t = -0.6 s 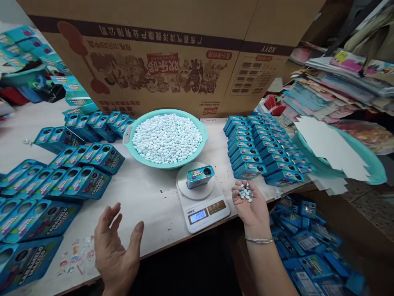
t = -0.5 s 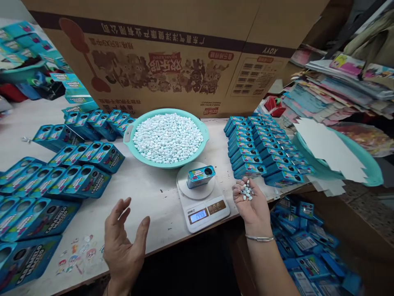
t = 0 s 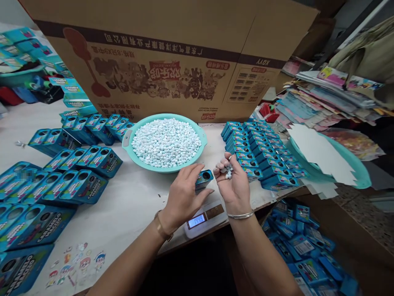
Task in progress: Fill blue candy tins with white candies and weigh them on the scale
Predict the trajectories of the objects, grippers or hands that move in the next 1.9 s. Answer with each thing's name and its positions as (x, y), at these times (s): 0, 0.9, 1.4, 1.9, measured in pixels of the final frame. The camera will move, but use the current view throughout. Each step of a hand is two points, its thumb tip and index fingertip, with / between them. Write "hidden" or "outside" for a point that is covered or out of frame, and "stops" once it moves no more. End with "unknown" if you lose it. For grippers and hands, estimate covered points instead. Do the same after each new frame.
handful of white candies: (228, 172) (222, 160) (256, 169) (255, 184)
left hand: (208, 188)/(205, 167) (208, 180)/(210, 170) (183, 192)/(176, 175) (160, 216)/(154, 202)
right hand: (231, 153)/(228, 156) (222, 149)/(217, 154) (254, 158)/(255, 164) (255, 174)/(254, 181)

